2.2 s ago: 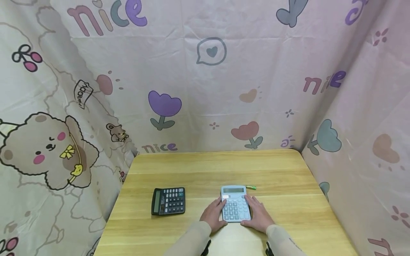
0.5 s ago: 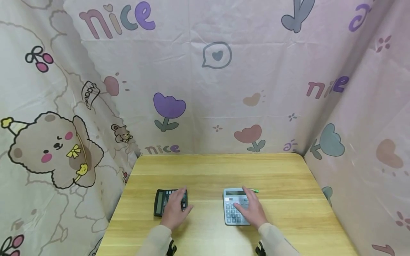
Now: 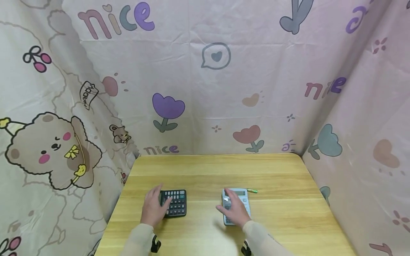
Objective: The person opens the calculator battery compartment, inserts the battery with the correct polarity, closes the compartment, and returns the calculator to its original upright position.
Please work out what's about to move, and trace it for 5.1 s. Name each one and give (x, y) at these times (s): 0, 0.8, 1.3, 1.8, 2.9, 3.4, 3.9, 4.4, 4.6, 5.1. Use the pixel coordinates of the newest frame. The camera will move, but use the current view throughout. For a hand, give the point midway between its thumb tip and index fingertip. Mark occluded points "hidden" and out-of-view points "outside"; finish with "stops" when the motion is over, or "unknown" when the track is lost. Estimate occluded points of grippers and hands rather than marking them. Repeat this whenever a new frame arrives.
black calculator: (171, 203) (171, 203) (171, 203) (171, 203) (182, 209) (185, 211) (186, 212) (187, 210) (187, 208) (186, 204)
left hand: (161, 193) (144, 197) (145, 200) (147, 204) (161, 209) (164, 210) (165, 210) (166, 209) (167, 207) (166, 205)
right hand: (218, 199) (195, 202) (188, 205) (187, 206) (191, 217) (194, 219) (195, 221) (196, 218) (196, 215) (196, 210)

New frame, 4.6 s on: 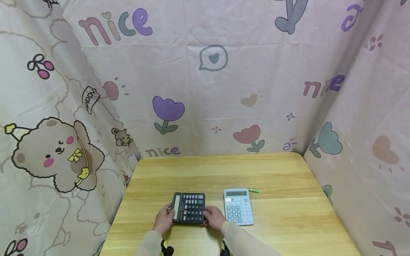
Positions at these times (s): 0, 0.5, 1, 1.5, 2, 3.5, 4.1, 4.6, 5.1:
left hand: (169, 208) (168, 206) (169, 202) (169, 199) (167, 198) (169, 198) (171, 198) (172, 199) (177, 203)
right hand: (197, 215) (198, 210) (196, 207) (196, 206) (195, 206) (194, 212) (195, 210) (196, 212) (197, 215)

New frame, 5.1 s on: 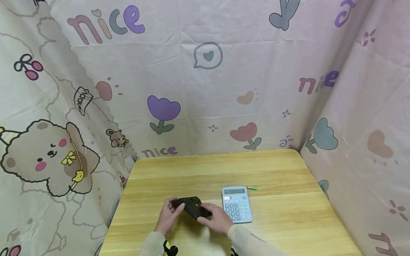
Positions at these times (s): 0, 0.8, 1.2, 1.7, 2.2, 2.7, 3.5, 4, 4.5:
black calculator: (192, 208) (193, 212) (193, 214) (193, 216) stops
black battery cover: hidden (184, 208) (186, 210) (186, 212) (186, 214) stops
left hand: (175, 203) (178, 208) (182, 213) (183, 218) stops
right hand: (195, 214) (197, 219) (196, 221) (195, 222) (193, 224) stops

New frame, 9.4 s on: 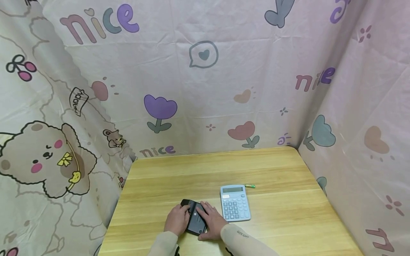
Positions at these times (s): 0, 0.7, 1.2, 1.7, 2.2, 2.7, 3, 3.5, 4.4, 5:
black battery cover: (187, 213) (186, 212) (185, 210) (180, 209) (171, 208) (162, 208) (157, 211) (151, 213) (154, 215) (155, 211)
left hand: (184, 211) (183, 210) (181, 211) (176, 209) (166, 210) (156, 212) (149, 215) (143, 218) (147, 220) (149, 218)

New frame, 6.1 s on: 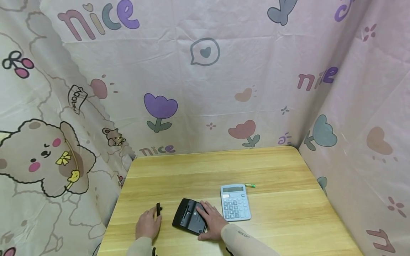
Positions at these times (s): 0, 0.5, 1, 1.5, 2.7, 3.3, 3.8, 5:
left hand: (153, 213) (161, 210) (178, 214) (184, 219) stops

